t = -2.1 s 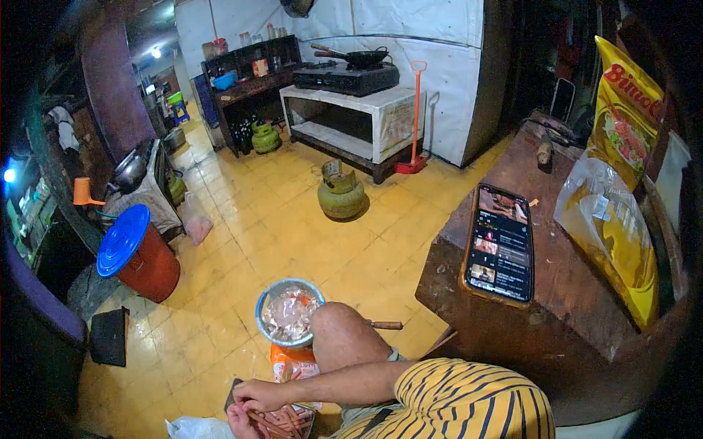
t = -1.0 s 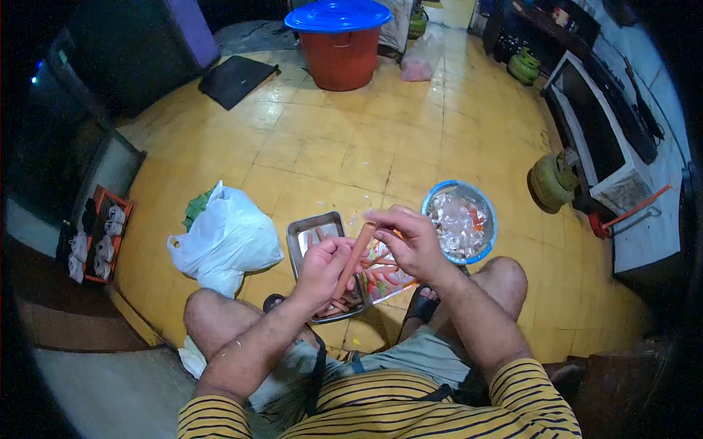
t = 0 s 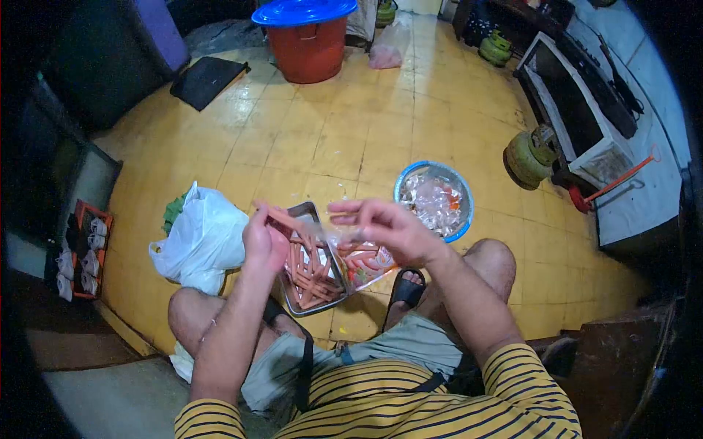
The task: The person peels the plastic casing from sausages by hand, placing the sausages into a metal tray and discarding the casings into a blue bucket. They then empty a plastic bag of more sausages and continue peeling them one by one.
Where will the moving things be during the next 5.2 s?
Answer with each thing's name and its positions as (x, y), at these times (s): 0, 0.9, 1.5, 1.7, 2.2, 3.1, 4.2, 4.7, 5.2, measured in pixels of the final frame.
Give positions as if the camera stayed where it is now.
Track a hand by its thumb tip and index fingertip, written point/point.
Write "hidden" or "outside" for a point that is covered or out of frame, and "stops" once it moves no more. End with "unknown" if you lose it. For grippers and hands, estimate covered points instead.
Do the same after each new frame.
orange sausage package: (368, 261) (368, 261) (370, 241) (369, 241) (359, 270) stops
pink sausage: hidden hidden hidden hidden (354, 243) (329, 235) (286, 232) hidden hidden
pink sausage: hidden hidden hidden hidden (364, 241) (343, 231) (257, 223) (279, 225) (324, 227)
clear plastic casing: hidden hidden hidden hidden hidden hidden (320, 244) (438, 182) hidden
left hand: (260, 201)/(270, 202) (311, 250)/(306, 225) (287, 226)/(273, 196) (285, 227)/(273, 196) (333, 249)/(327, 216) (343, 245)/(334, 223) (255, 206)/(269, 211) (285, 222)/(287, 233) (330, 233)/(325, 217)
right hand: (358, 242)/(359, 241) (367, 216)/(370, 214) (353, 265)/(361, 253) (367, 267)/(369, 264) (354, 243)/(352, 238) (353, 213)/(357, 210) (345, 263)/(348, 260) (449, 156)/(448, 157) (352, 217)/(350, 202)

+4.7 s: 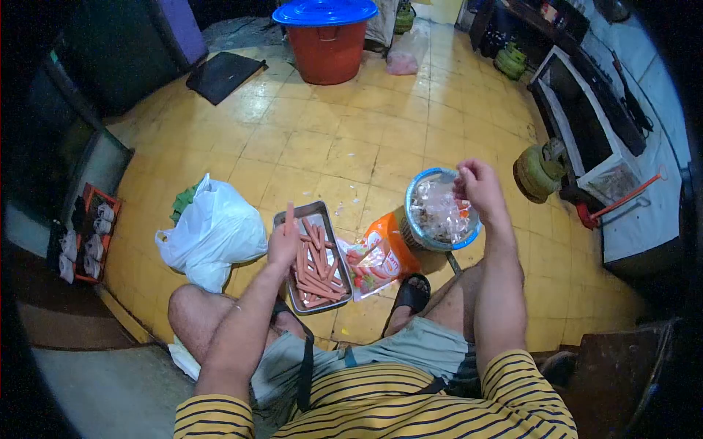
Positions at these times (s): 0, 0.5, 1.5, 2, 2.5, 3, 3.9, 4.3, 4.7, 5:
pink sausage: (290, 222) (337, 226) (346, 230) (341, 223) (328, 230) (290, 220) hidden hidden hidden hidden
left hand: (297, 219)/(297, 230) (342, 231)/(339, 215) (355, 244)/(348, 218) (334, 228)/(338, 212) (328, 219)/(337, 222) (261, 199)/(274, 203) (328, 226)/(313, 199) (292, 219)/(279, 190) (306, 227)/(301, 203) (348, 250)/(345, 225)
right hand: (463, 164)/(461, 164) (366, 216)/(364, 202) (359, 220)/(362, 211) (361, 224)/(362, 220) (340, 255)/(339, 249) (379, 207)/(380, 208) (372, 263)/(369, 260) (361, 270)/(371, 266) (363, 268)/(363, 270) (360, 243)/(354, 233)

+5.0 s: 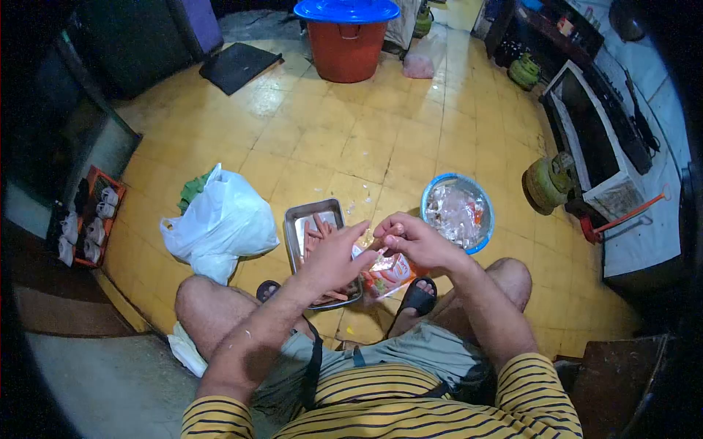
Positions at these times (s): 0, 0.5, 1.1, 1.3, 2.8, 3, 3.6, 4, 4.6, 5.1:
pink sausage: (379, 241) (388, 231) (391, 230) (387, 234) (386, 266) (382, 269) (390, 290) (384, 277) (388, 296) (372, 271)
left hand: (368, 249)/(367, 224) (386, 247)/(387, 227) (387, 246)/(386, 233) (387, 244)/(389, 229) (386, 244)/(384, 235) (381, 238)/(376, 240) (377, 240)/(379, 247) (381, 243)/(374, 244) (380, 248)/(383, 255) (378, 242)/(380, 230)
right hand: (381, 243)/(375, 233) (414, 205)/(407, 205) (438, 202)/(440, 192) (408, 218)/(407, 206) (392, 247)/(398, 240) (381, 248)/(391, 241) (381, 260)/(382, 249) (388, 247)/(395, 244) (386, 256)/(390, 252) (387, 242)/(398, 235)

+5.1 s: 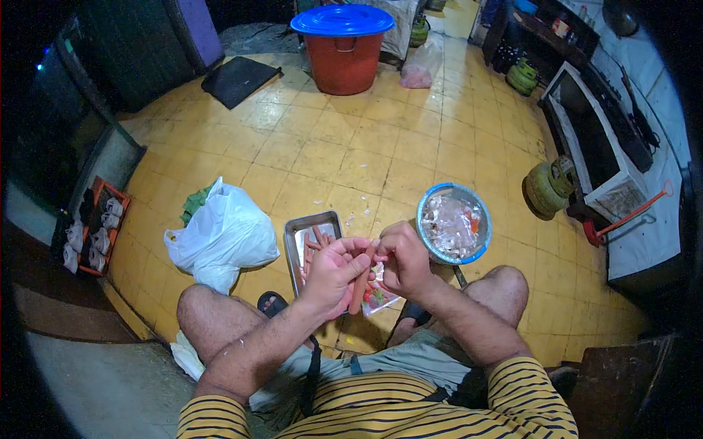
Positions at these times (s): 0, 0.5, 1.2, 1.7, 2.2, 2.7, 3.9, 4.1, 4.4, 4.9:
orange sausage package: (380, 294) (380, 294) (380, 294) (380, 294) (380, 294) (380, 294) (385, 259) (390, 270) (391, 268) (386, 288)
pink sausage: (361, 281) (362, 274) (373, 281) (367, 306) (358, 255) (332, 233) hidden hidden hidden hidden
left hand: (366, 253)/(369, 241) (364, 248)/(364, 235) (373, 262)/(372, 255) (370, 255)/(373, 257) (355, 241)/(359, 233) (300, 206)/(317, 209) (336, 234)/(323, 207) (300, 228)/(285, 196) (298, 228)/(286, 195) (352, 258)/(350, 235)
right hand: (376, 253)/(385, 246) (379, 247)/(385, 233) (379, 267)/(386, 258) (376, 266)/(381, 262) (369, 258)/(377, 252) (380, 270)/(386, 266) (381, 280)/(383, 277) (373, 297)/(378, 292) (377, 297)/(381, 293) (387, 252)/(383, 242)

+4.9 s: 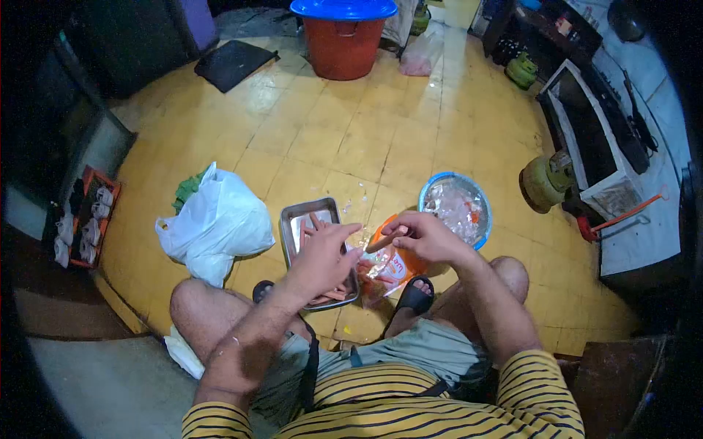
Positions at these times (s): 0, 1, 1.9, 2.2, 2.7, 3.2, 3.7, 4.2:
pink sausage: (386, 240) (389, 238) (390, 239) (367, 247) (342, 241) (303, 211) (317, 242) hidden
clear plastic casing: hidden hidden hidden hidden (369, 276) (448, 187) hidden hidden
left hand: (358, 248)/(355, 224) (383, 244)/(386, 234) (395, 244)/(397, 229) (368, 219)/(378, 219) (315, 196)/(335, 203) (279, 189)/(290, 192) (326, 242)/(310, 218) (282, 203)/(266, 175)
right hand: (393, 242)/(388, 232) (411, 233)/(413, 231) (408, 221)/(412, 223) (390, 229)/(393, 228) (374, 277)/(376, 275) (496, 175)/(486, 176) (444, 198)/(446, 190) (357, 279)/(368, 277)

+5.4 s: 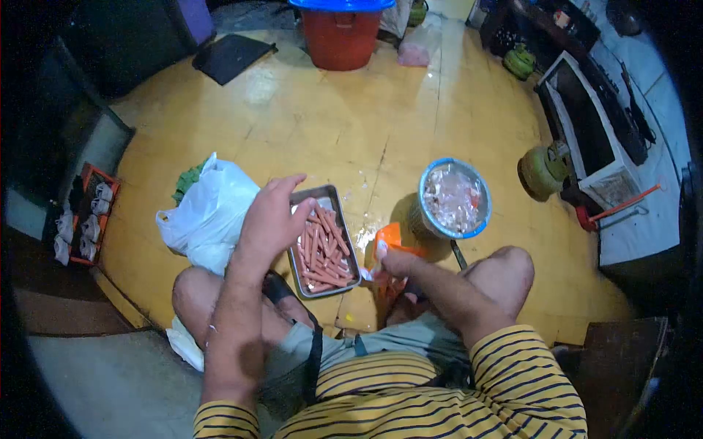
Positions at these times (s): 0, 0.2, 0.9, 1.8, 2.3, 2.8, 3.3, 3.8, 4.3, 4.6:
orange sausage package: (388, 252) (387, 252) (410, 253) stops
pink sausage: hidden hidden (380, 230) (384, 214) (377, 218) (381, 248) (373, 262) (375, 250) (365, 237) (367, 240)
left hand: (309, 200)/(299, 175) (315, 201)/(307, 178) (372, 230)/(366, 210) (363, 215)/(376, 202) (366, 218)/(378, 210) (387, 225)/(386, 216) (380, 220)/(385, 225) (377, 219)/(374, 204) (362, 203)/(364, 198) (373, 213)/(373, 209)
right hand: (375, 266)/(382, 266) (392, 254)/(394, 252) (392, 217)/(393, 215) (407, 212)/(411, 211) (407, 207)/(403, 195) (390, 224)/(395, 220) (386, 231)/(393, 229) (393, 215)/(400, 213) (386, 217)/(390, 208) (394, 210)/(391, 202)

